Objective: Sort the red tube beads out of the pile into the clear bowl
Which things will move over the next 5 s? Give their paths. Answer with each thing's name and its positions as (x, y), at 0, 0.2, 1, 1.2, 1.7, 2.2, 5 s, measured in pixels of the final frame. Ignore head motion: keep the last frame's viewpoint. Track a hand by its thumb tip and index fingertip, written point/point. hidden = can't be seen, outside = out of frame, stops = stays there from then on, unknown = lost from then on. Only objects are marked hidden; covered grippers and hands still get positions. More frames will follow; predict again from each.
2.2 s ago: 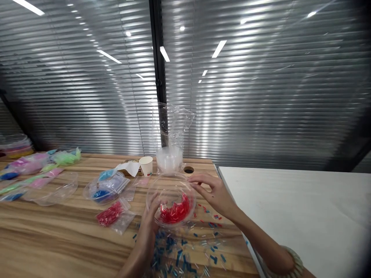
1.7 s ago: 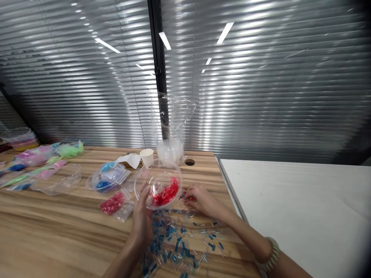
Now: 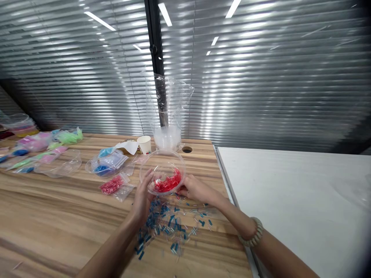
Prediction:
clear plastic bowl with red beads: (163, 174) (163, 174) (167, 176) (164, 173) (154, 170) (155, 172) (176, 181)
left hand: (153, 175)/(152, 168) (154, 174)/(152, 168) (160, 177)/(156, 169) (155, 174)/(153, 168) (148, 172)/(150, 171) (149, 174)/(150, 173) (166, 181)/(166, 172)

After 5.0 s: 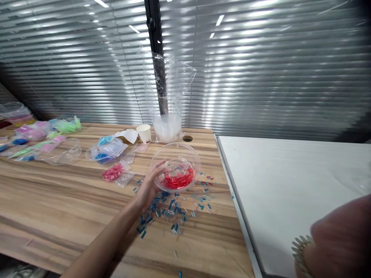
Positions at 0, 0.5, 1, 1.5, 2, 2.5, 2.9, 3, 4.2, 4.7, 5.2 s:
clear plastic bowl with red beads: (176, 168) (176, 167) (162, 159) (162, 159) (165, 161) (166, 161) (168, 162) (167, 161) (175, 169) (191, 187) (194, 192)
left hand: (166, 167)/(165, 160) (166, 167)/(166, 160) (155, 161)/(154, 156) (154, 162)/(152, 157) (156, 163)/(154, 159) (157, 163)/(155, 159) (160, 163)/(157, 156) (160, 162)/(158, 154) (168, 169)/(168, 159) (182, 178)/(182, 167) (182, 180)/(184, 172)

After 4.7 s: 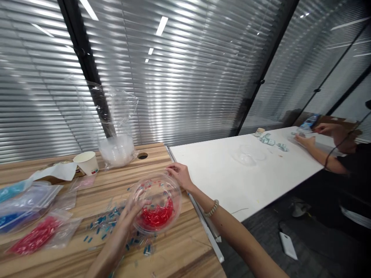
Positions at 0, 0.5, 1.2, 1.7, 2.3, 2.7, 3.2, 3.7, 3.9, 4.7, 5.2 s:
clear plastic bowl with red beads: (155, 204) (159, 206) (151, 199) (132, 191) (125, 189) (127, 187) (128, 187) (132, 188) (136, 189) (137, 190) (141, 191)
left hand: (145, 199)/(143, 188) (145, 201)/(146, 192) (136, 196)/(136, 190) (116, 201)/(121, 195) (110, 196)/(116, 188) (114, 192)/(119, 186) (112, 192)/(118, 186) (116, 192)/(117, 185) (121, 192)/(121, 185) (126, 192)/(123, 186) (127, 193)/(125, 187)
right hand: (166, 168)/(167, 170) (172, 158)/(172, 159) (166, 175)/(163, 171) (168, 184)/(168, 187) (167, 189)/(170, 191) (163, 192)/(164, 194) (164, 193)/(164, 194) (167, 183)/(165, 185) (169, 177)/(167, 179) (172, 190)/(173, 191) (173, 188)/(174, 192)

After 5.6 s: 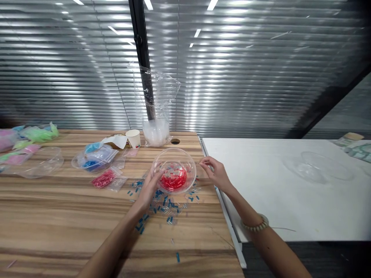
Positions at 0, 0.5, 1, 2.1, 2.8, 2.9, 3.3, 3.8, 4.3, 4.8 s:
clear plastic bowl with red beads: (173, 171) (180, 178) (166, 166) hidden (163, 163) (162, 163) (163, 163) (164, 165) stops
left hand: (163, 169)/(161, 163) (172, 175)/(171, 167) (157, 166)/(155, 161) unknown
right hand: (201, 164)/(200, 166) (197, 170)/(194, 170) (198, 176)/(199, 177) (198, 171)/(194, 172) (188, 170)/(186, 171) (189, 170)/(187, 171) (187, 171)/(184, 173) (189, 170)/(185, 172) (191, 165)/(188, 167) (191, 165)/(188, 167)

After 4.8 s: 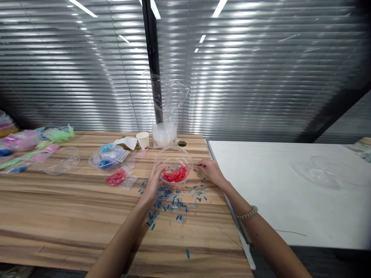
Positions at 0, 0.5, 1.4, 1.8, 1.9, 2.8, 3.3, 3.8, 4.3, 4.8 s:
clear plastic bowl with red beads: (174, 167) (176, 168) (178, 171) (178, 172) (179, 172) stops
left hand: (164, 165)/(162, 161) (167, 167)/(164, 162) (169, 169)/(167, 163) (170, 169)/(169, 163) (171, 169)/(169, 163) (171, 170)/(171, 165) stops

